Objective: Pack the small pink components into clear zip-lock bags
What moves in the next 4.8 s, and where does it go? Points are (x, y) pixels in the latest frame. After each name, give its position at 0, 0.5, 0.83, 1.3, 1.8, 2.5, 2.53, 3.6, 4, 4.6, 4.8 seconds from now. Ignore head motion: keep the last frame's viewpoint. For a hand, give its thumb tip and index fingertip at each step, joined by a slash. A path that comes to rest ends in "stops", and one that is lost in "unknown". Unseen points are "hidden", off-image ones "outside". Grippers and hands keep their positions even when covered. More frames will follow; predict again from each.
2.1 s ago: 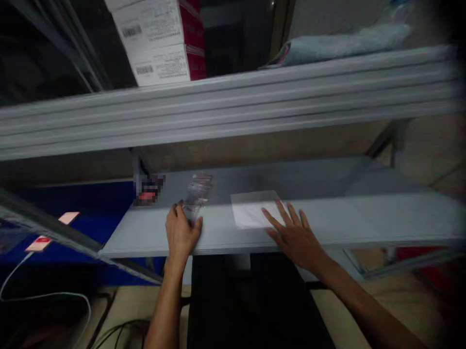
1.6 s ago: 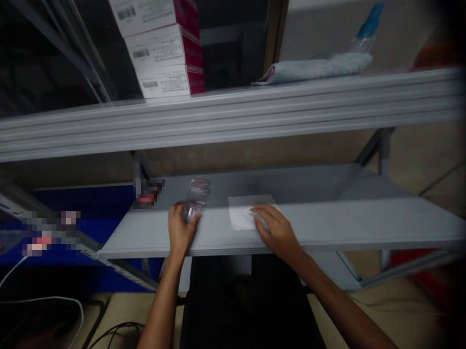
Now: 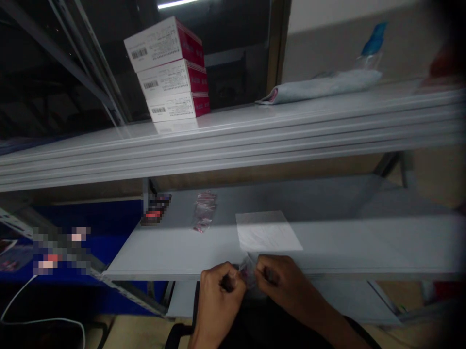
clear zip-lock bag: (248, 273) (248, 264) (244, 232) (251, 223) (251, 215) (255, 213) (255, 213) (267, 197) (302, 206) (305, 213) (306, 211)
small pink and black components: hidden (262, 271) (239, 247) (241, 225) (254, 226) (245, 230) stops
left hand: (237, 280)/(240, 293) (235, 260)/(235, 257) (238, 234)/(233, 223) (243, 220)/(242, 215) (243, 209)/(245, 201) (251, 227)/(251, 223) (251, 227)/(252, 223) (251, 241)/(250, 219) (239, 243)/(241, 222) (209, 227)/(197, 211) (203, 228)/(193, 217)
right hand: (259, 274)/(267, 282) (264, 260)/(255, 269) (261, 225)/(255, 230) (263, 221)/(263, 207) (263, 224)/(263, 216) (265, 219)/(266, 219) (265, 219)/(266, 219) (279, 212)/(281, 209) (311, 217)/(310, 212) (325, 222)/(319, 215) (325, 220)/(322, 215)

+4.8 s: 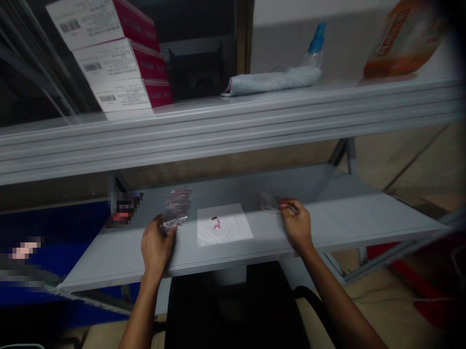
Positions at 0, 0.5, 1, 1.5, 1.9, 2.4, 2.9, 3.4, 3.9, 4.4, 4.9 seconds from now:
clear zip-lock bag: (173, 217) (225, 267) (217, 279) (215, 282) (218, 287) (218, 274) (202, 235) (201, 224) (203, 220) (203, 216) (204, 211)
left hand: (173, 228)/(162, 217) (215, 271)/(225, 253) (224, 286)/(226, 300) (218, 283)/(223, 294) (217, 279)/(219, 298) (205, 276)/(206, 289) (192, 242)/(196, 234) (195, 232)/(193, 228) (192, 230)/(189, 223) (197, 219)/(198, 213) (199, 219)/(190, 204)
right hand: (284, 208)/(282, 204) (235, 269)/(243, 279) (216, 273)/(228, 290) (214, 269)/(227, 287) (214, 272)/(222, 288) (226, 262)/(222, 264) (216, 226)/(212, 227) (214, 226)/(214, 228) (217, 228)/(217, 205) (214, 226)/(213, 210) (222, 217)/(218, 218)

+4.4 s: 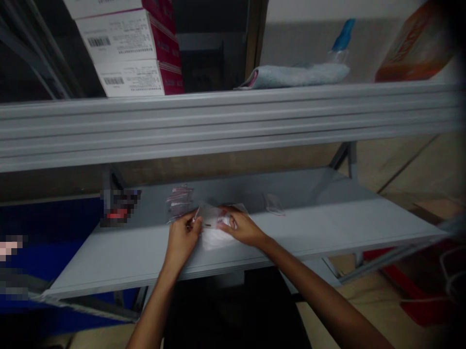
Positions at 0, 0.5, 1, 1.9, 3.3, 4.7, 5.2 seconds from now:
clear zip-lock bag: (211, 216) (209, 211) (213, 210) (271, 204) (275, 206) stops
clear zip-lock bag: hidden hidden hidden (178, 213) (227, 264) (219, 270) (215, 249)
left hand: (203, 219)/(203, 212) (205, 218)/(195, 203) (209, 227)/(206, 213) (185, 234)/(187, 223) (204, 266)/(197, 255) (219, 280)/(216, 294) (207, 245)/(203, 234)
right hand: (220, 227)/(218, 210) (228, 217)/(223, 218) (228, 219)/(224, 219) (276, 203)/(279, 214) (237, 271)/(236, 279) (235, 277)/(221, 283) (235, 240)/(221, 251)

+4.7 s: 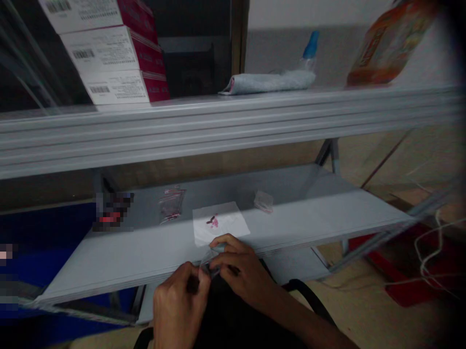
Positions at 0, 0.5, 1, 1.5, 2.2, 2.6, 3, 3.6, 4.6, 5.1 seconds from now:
clear zip-lock bag: (211, 264) (206, 244) (198, 222) (195, 224) (196, 223) (199, 220) (199, 217) (207, 211) (210, 200) (260, 201)
left hand: (207, 270)/(205, 283) (196, 239)/(194, 230) (190, 219)/(183, 214) (190, 223)/(185, 216) (187, 223)/(182, 212) (196, 226)/(187, 212) (202, 228)/(197, 220) (201, 228)/(199, 217) (198, 229)/(196, 213) (197, 229)/(199, 219)
right hand: (223, 267)/(209, 273) (221, 233)/(209, 243) (207, 225)/(208, 224) (209, 235)/(204, 217) (209, 233)/(205, 215) (210, 233)/(204, 211) (209, 229)/(204, 212) (210, 228)/(208, 215) (217, 210)/(215, 212) (267, 197)/(269, 208)

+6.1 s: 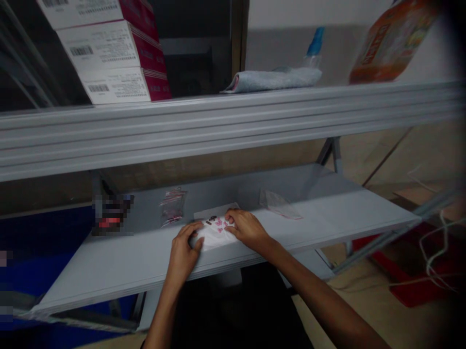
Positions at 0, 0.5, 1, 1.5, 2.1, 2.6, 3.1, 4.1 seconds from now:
clear zip-lock bag: (172, 213) (169, 210) (162, 212) (224, 248) (233, 285) (221, 269) (209, 236) (201, 226)
left hand: (201, 238)/(204, 226) (181, 230)/(186, 217) (163, 228)/(161, 224) (205, 251)/(203, 241) (229, 288)/(238, 298) (210, 279)/(211, 294) (197, 241)/(188, 225) (193, 229)/(183, 220)
right hand: (226, 227)/(225, 221) (224, 225)/(217, 219) (226, 231)/(221, 229) (238, 246)/(241, 252) (226, 276)/(235, 297) (232, 265)/(230, 265) (218, 231)/(217, 235) (215, 238)/(209, 215)

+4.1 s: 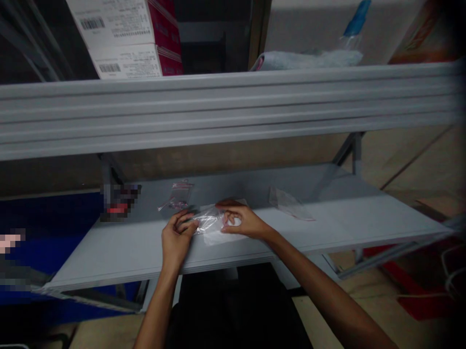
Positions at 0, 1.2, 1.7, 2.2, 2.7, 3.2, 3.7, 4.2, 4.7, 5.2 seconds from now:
clear zip-lock bag: (208, 221) (208, 219) (208, 215) (212, 213) (214, 209) (280, 192) (284, 198) stops
clear zip-lock bag: hidden hidden hidden hidden (176, 208) (171, 210) (180, 207) (242, 244) (233, 281) (226, 267)
left hand: (199, 223)/(190, 213) (203, 230)/(200, 216) (202, 231)/(198, 213) (207, 234)/(206, 217) (211, 236)/(211, 218) (176, 229)/(175, 216) (175, 225)/(171, 221) (217, 242)/(211, 232) (238, 287)/(242, 297) (214, 272)/(212, 290)
right hand: (221, 235)/(216, 211) (220, 235)/(214, 212) (220, 231)/(216, 208) (221, 230)/(216, 206) (221, 227)/(218, 203) (283, 202)/(288, 189) (276, 206)/(272, 198) (259, 243)/(257, 255) (230, 266)/(242, 290) (236, 261)/(232, 264)

